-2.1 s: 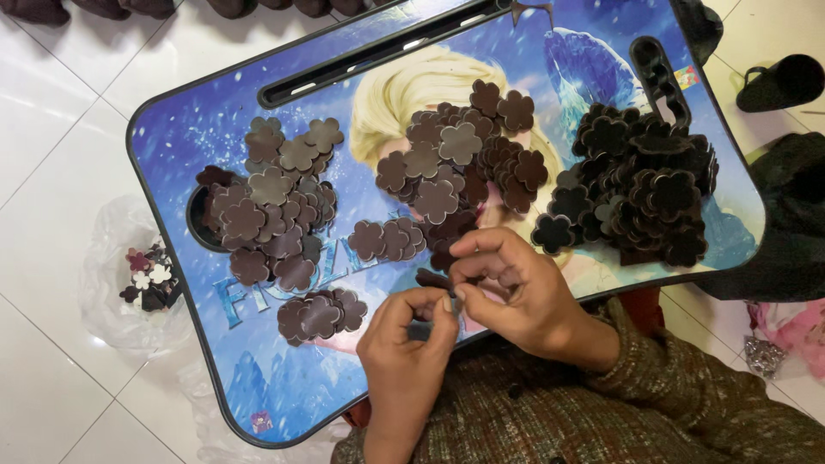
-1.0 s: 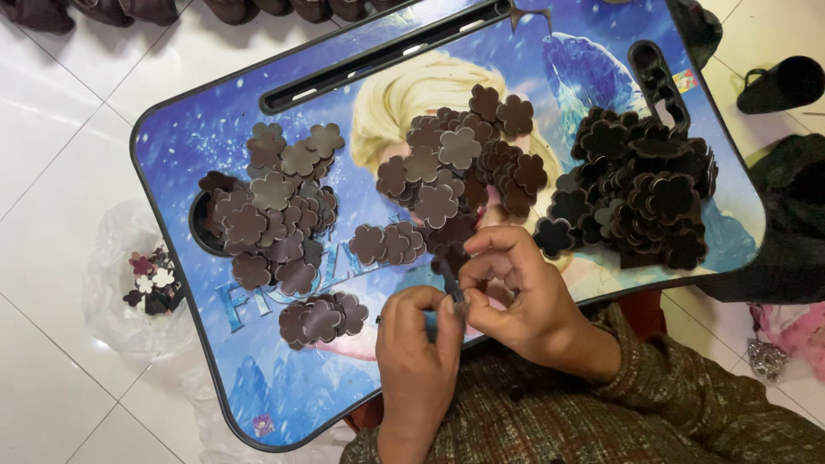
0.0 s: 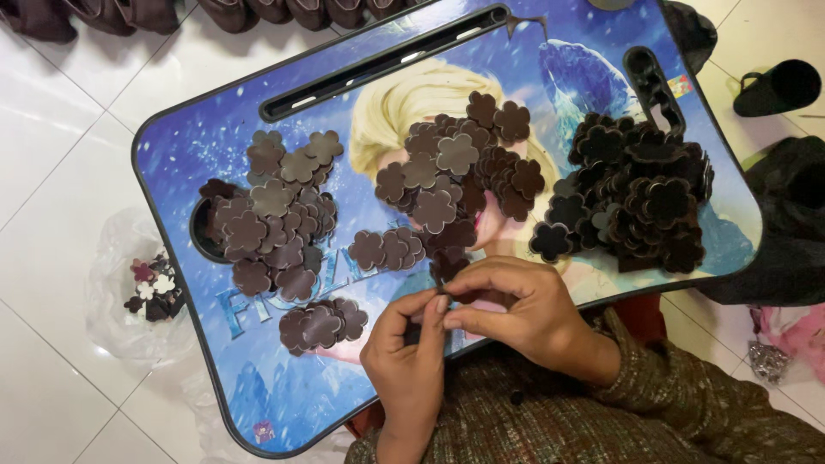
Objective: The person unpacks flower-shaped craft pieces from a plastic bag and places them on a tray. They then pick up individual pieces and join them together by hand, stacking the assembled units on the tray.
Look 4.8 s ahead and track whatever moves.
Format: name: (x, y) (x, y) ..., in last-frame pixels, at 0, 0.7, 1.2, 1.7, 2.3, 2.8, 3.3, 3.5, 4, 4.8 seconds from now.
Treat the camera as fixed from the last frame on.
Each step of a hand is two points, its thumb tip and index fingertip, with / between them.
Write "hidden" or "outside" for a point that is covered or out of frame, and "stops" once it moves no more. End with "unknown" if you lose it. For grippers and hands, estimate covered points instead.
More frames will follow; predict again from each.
brown flower-shaped piece: (443, 291) (445, 281) (442, 289) (447, 296) (449, 297) (448, 302) (451, 304) (451, 311) (451, 288) (446, 291)
left hand: (440, 304)/(432, 295) (449, 300)/(436, 295) (446, 304)/(434, 291) (453, 311)/(444, 298) (451, 305)/(439, 312) (453, 309)/(442, 290) (446, 309)/(440, 306) (439, 308)/(438, 309) (442, 306)/(439, 295) (442, 302)/(439, 291)
right hand: (458, 322)/(455, 292) (462, 293)/(470, 281) (458, 305)/(454, 281) (459, 305)/(462, 292) (462, 299)/(465, 291) (463, 304)/(463, 295) (460, 313)/(463, 303) (462, 311)/(466, 302) (456, 321)/(456, 277) (463, 304)/(461, 284)

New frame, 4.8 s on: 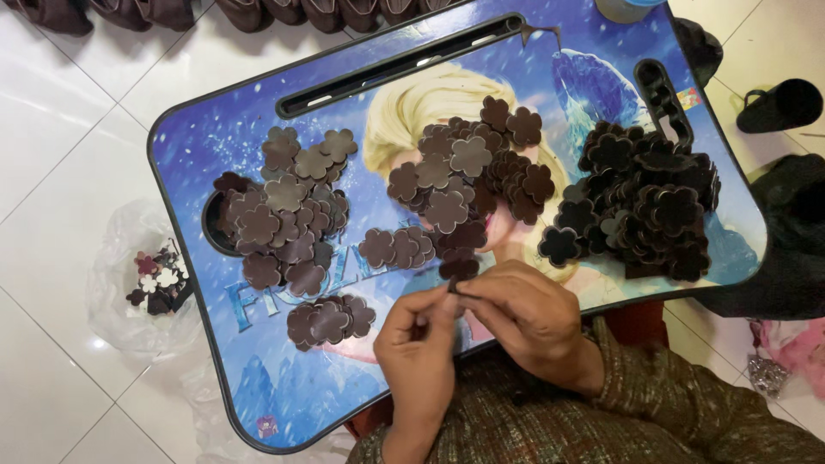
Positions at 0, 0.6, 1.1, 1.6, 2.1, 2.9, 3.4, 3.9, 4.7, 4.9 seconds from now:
brown flower-shaped piece: (454, 293) (436, 284) (338, 305) (325, 309) stops
brown flower-shaped piece: (459, 267) (459, 267) (459, 267) (456, 267) (446, 279) (446, 278) (448, 283) stops
left hand: (449, 303)/(446, 293) (418, 297)/(421, 278) (340, 327)/(326, 309) (423, 333)/(397, 314) (445, 296)/(445, 284) (450, 304)/(447, 295) (459, 309)/(448, 304) stops
right hand: (471, 305)/(470, 286) (494, 306)/(481, 295) (497, 258)/(488, 242) (463, 279)/(471, 255) (466, 306)/(464, 289) (468, 298)/(461, 280) (472, 306)/(467, 288) (469, 304)/(469, 289) (473, 301)/(469, 296) (473, 299)/(472, 294)

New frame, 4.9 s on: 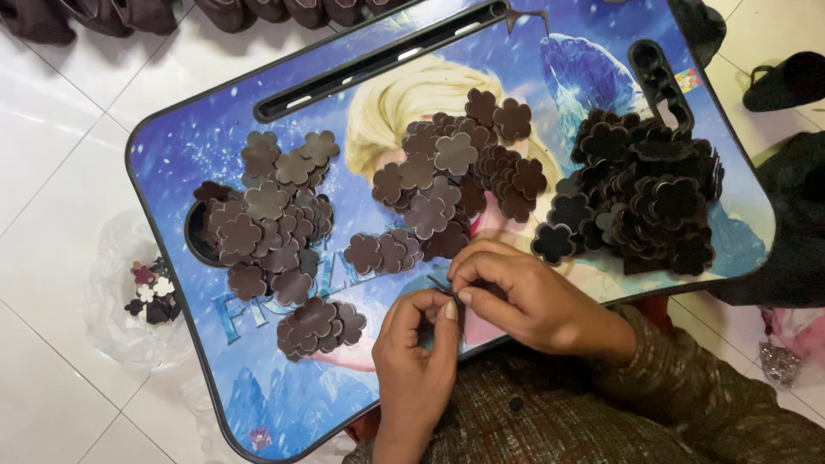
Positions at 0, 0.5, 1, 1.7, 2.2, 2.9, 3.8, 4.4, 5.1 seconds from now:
brown flower-shaped piece: (441, 286) (440, 284) (446, 287) (450, 309) (445, 310) (436, 302) (441, 302) (312, 317) (308, 320)
brown flower-shaped piece: hidden hidden hidden hidden hidden (447, 238) (447, 238) (446, 246) (456, 265)
left hand: (452, 307)/(444, 305) (447, 308)/(441, 305) (434, 303)/(428, 301) (444, 311)/(432, 303) (435, 308)/(425, 296) (439, 314)/(422, 297) (418, 311)/(431, 285) (335, 340)/(307, 321) (435, 284)/(415, 259)
right hand: (467, 299)/(466, 294) (464, 305)/(457, 292) (470, 284)/(474, 275) (471, 310)/(467, 295) (503, 258)/(505, 254) (456, 313)/(450, 289) (466, 303)/(454, 286) (455, 250)/(468, 227) (478, 266)/(479, 256)

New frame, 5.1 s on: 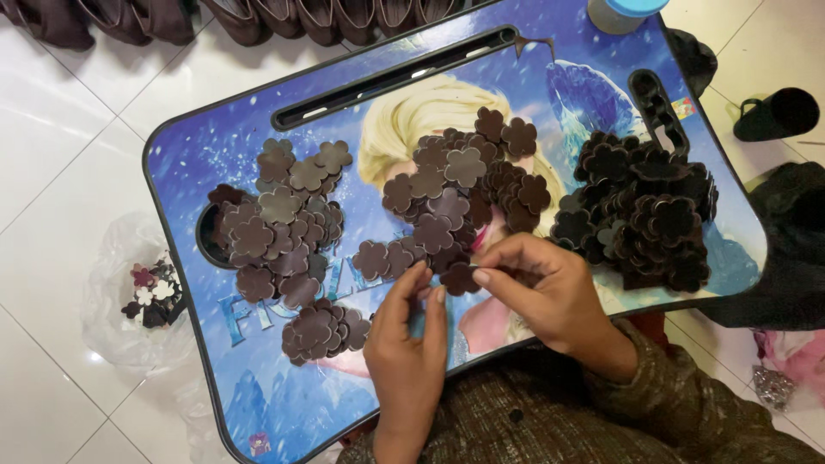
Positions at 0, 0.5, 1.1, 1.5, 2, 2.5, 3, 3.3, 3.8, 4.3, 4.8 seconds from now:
brown flower-shaped piece: (460, 277) (461, 281) (443, 275) (442, 278) (450, 282) (453, 284) (448, 288) (444, 288) (444, 290) (444, 299) (436, 296)
left hand: (440, 295)/(421, 269) (430, 301)/(421, 283) (443, 305)/(436, 292) (446, 305)/(438, 297) (452, 308)/(443, 297) (457, 309)/(449, 303) (455, 309)/(447, 302) (455, 309)/(443, 303) (436, 307)/(434, 305) (438, 311)/(436, 311) (456, 314)/(435, 290)
right hand: (482, 279)/(483, 269) (484, 277)/(485, 268) (465, 307)/(461, 293) (468, 305)/(469, 281) (470, 304)/(472, 285) (471, 301)/(482, 279) (468, 303)/(486, 273) (468, 308)/(485, 279) (469, 305)/(475, 269) (462, 304)/(450, 294) (460, 315)/(451, 297)

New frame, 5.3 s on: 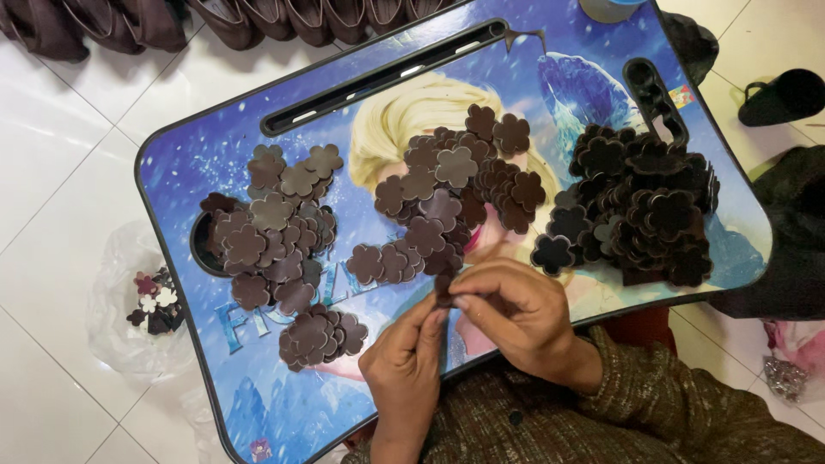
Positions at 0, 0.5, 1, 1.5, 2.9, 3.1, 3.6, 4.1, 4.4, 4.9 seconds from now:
brown flower-shaped piece: (443, 290) (445, 296) (337, 335) hidden (315, 330) stops
brown flower-shaped piece: hidden hidden (444, 261) (444, 261) (450, 272) (451, 274) (452, 277) stops
left hand: (441, 312)/(434, 293) (422, 306)/(419, 284) (345, 344)/(332, 320) (401, 324)/(364, 306) (448, 299)/(443, 284) (450, 303)/(444, 289) (450, 299)/(446, 293) (452, 300)/(445, 295) (459, 299)/(450, 295) (455, 297)/(445, 288)
right hand: (466, 302)/(463, 289) (475, 295)/(465, 282) (479, 277)/(479, 244) (480, 271)/(472, 243) (469, 296)/(465, 283) stops

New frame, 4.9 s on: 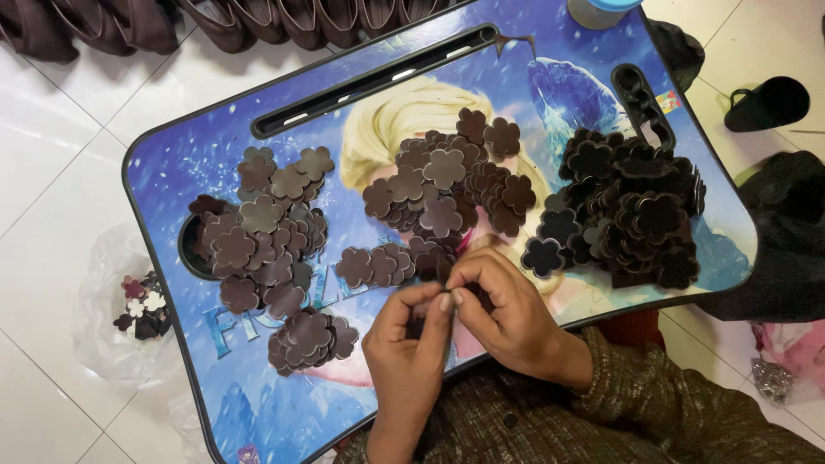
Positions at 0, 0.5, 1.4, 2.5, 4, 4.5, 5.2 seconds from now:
brown flower-shaped piece: (443, 284) (437, 287) (434, 295) (437, 283) (293, 343) stops
bunch of overlapping brown flower pieces: (375, 266) (375, 266) (375, 266) (375, 266) (416, 263) (409, 263) (409, 263)
left hand: (447, 299)/(437, 291) (427, 300)/(427, 299) (453, 305)/(434, 283) (412, 295)/(412, 273) (400, 278)/(388, 253) (438, 298)/(419, 268) (444, 296)/(441, 282)
right hand: (457, 296)/(457, 284) (456, 301)/(448, 274) (458, 296)/(454, 285) (477, 279)/(466, 271) (475, 274)/(464, 253) (462, 291)/(457, 275) (464, 290)/(459, 279)

